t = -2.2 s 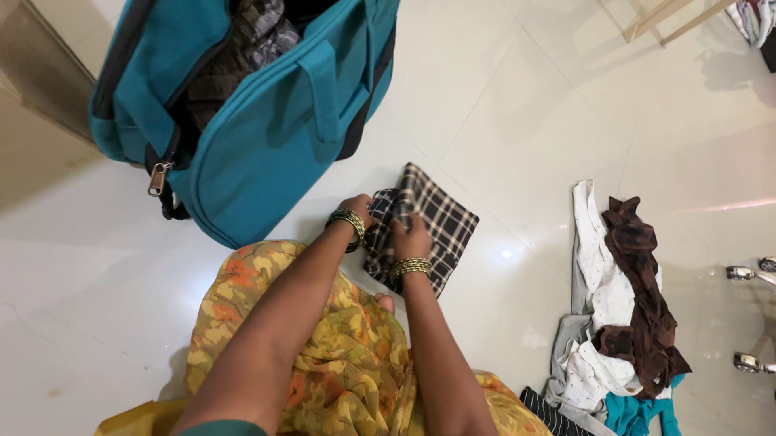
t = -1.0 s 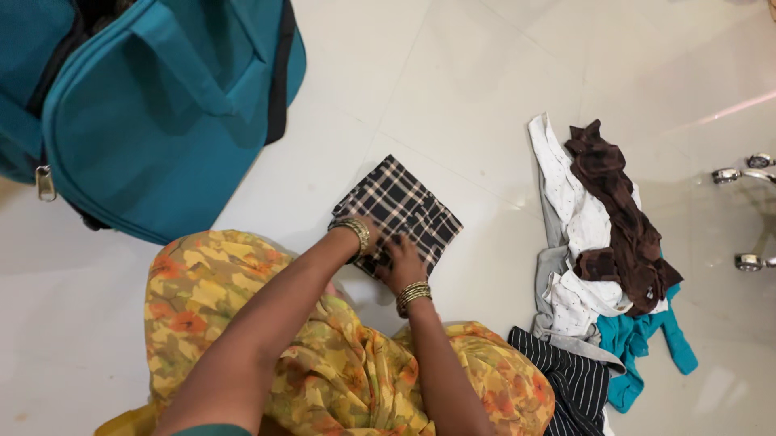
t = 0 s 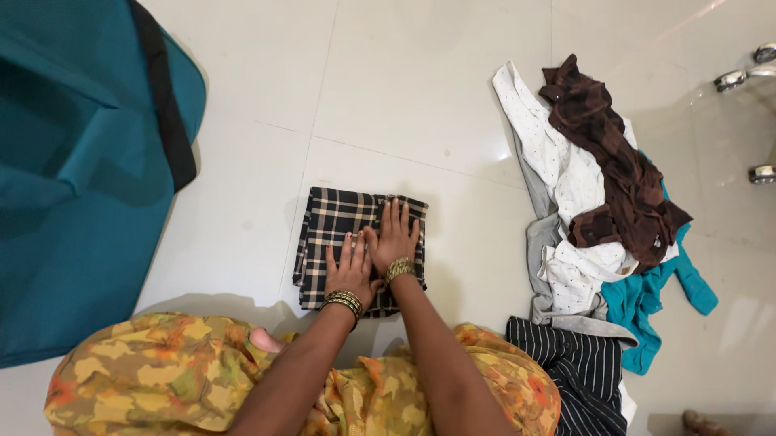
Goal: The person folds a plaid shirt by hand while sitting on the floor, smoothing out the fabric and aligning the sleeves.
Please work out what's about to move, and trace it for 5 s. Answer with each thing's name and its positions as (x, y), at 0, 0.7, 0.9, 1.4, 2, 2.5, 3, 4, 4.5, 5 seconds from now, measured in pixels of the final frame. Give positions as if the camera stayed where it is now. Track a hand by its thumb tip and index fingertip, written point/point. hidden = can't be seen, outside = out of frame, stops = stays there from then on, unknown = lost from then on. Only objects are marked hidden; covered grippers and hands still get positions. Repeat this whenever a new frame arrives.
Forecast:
black and beige plaid shirt: (361, 249) (361, 249) (361, 249) (361, 249) (361, 249) (360, 248) (364, 262) (350, 267) (344, 261) (341, 265)
left hand: (378, 283)/(368, 241) (373, 273)/(364, 237) (366, 263)/(347, 232) (376, 223)/(362, 192) (370, 275)/(356, 235) (326, 271)/(292, 239) (338, 284)/(308, 269) (298, 242)/(301, 236) (340, 298)/(333, 283) (328, 271)/(337, 257)
right hand: (368, 225)/(390, 202) (375, 256)/(397, 233) (381, 265)/(404, 243) (382, 269)/(401, 246) (384, 266)/(403, 245) (396, 271)/(418, 257) (408, 284)/(412, 288) (446, 268)/(438, 258) (374, 311)/(373, 295) (374, 278)/(377, 266)

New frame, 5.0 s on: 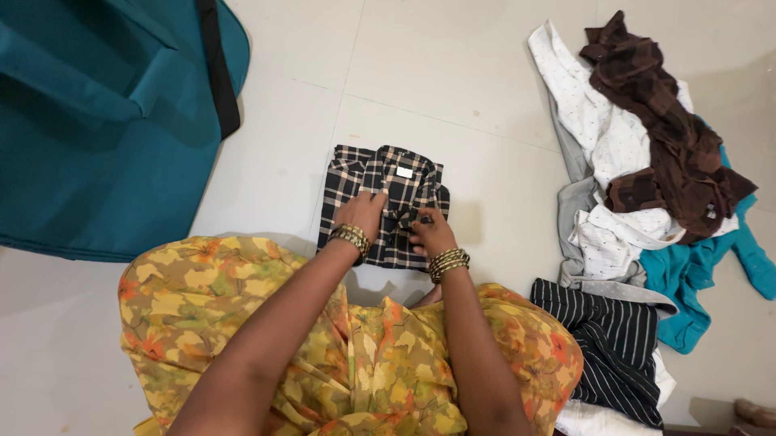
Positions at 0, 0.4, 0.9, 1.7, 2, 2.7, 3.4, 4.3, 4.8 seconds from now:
left hand: (372, 209)/(381, 197) (382, 194)/(389, 191) (389, 190)/(388, 185) (392, 204)/(389, 195) (392, 189)/(394, 187) (390, 204)/(400, 196) (390, 208)/(401, 192) stops
right hand: (416, 222)/(419, 213) (412, 210)/(411, 204) (407, 209)/(405, 205) (407, 212)/(400, 203) (398, 211)/(396, 199) (406, 224)/(400, 209) (414, 197)/(426, 175) (384, 234)/(399, 208) (413, 210)/(436, 192)

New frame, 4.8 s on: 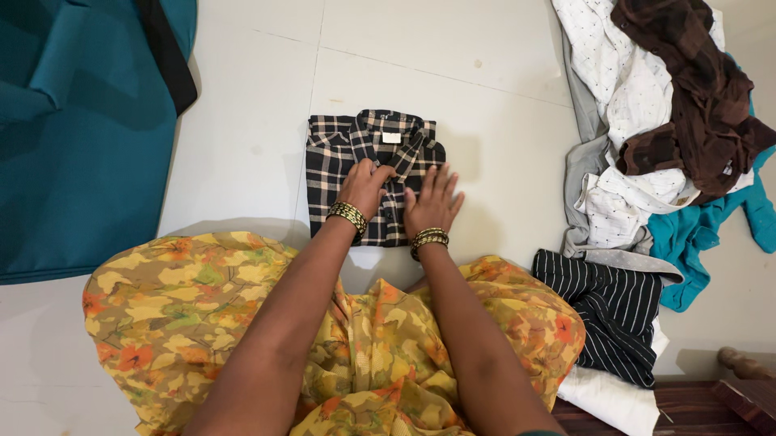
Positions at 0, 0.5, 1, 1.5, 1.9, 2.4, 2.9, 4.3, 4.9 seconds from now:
left hand: (384, 193)/(392, 175) (383, 191)/(392, 172) (382, 189)/(393, 172) (384, 190)/(394, 172) (322, 145)/(296, 133) (330, 149)/(307, 147) (313, 122)/(302, 124) (356, 157)/(358, 148) (360, 166)/(358, 146)
right hand: (408, 188)/(434, 166) (391, 200)/(405, 175) (408, 172)/(420, 144) (412, 179)/(426, 155) (437, 176)/(450, 166) (431, 162)/(445, 159) (435, 146)/(434, 140) (397, 167)/(388, 160) (366, 182)/(366, 153)

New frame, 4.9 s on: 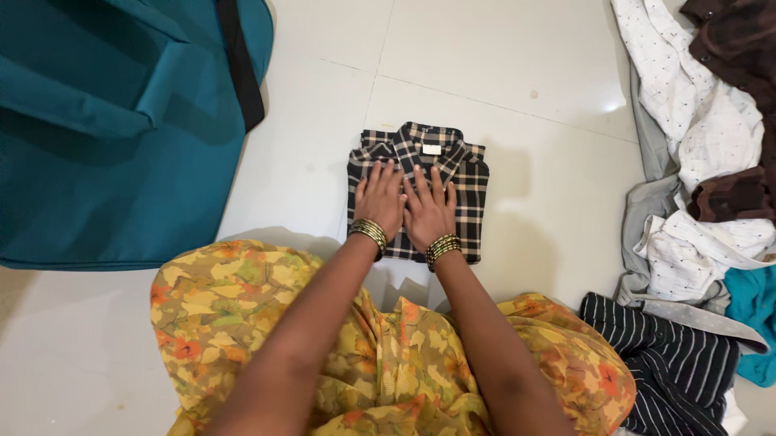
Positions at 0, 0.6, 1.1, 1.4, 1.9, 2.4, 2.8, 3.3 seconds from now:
black and beige plaid shirt: (417, 194) (417, 194) (417, 194) (417, 194) (417, 194) (417, 194) (417, 194) (439, 215)
left hand: (399, 192)/(399, 173) (399, 190)/(388, 159) (411, 237)/(404, 202) (408, 202)/(405, 171) (389, 156)/(368, 127) (405, 221)/(389, 189) (395, 231)/(371, 194) (407, 226)/(380, 211)
right hand: (404, 207)/(406, 180) (404, 205)/(404, 175) (406, 203)/(415, 177) (405, 201)/(415, 174) (402, 201)/(415, 171) (407, 216)/(423, 183) (443, 227)/(464, 204) (471, 227)/(486, 227)

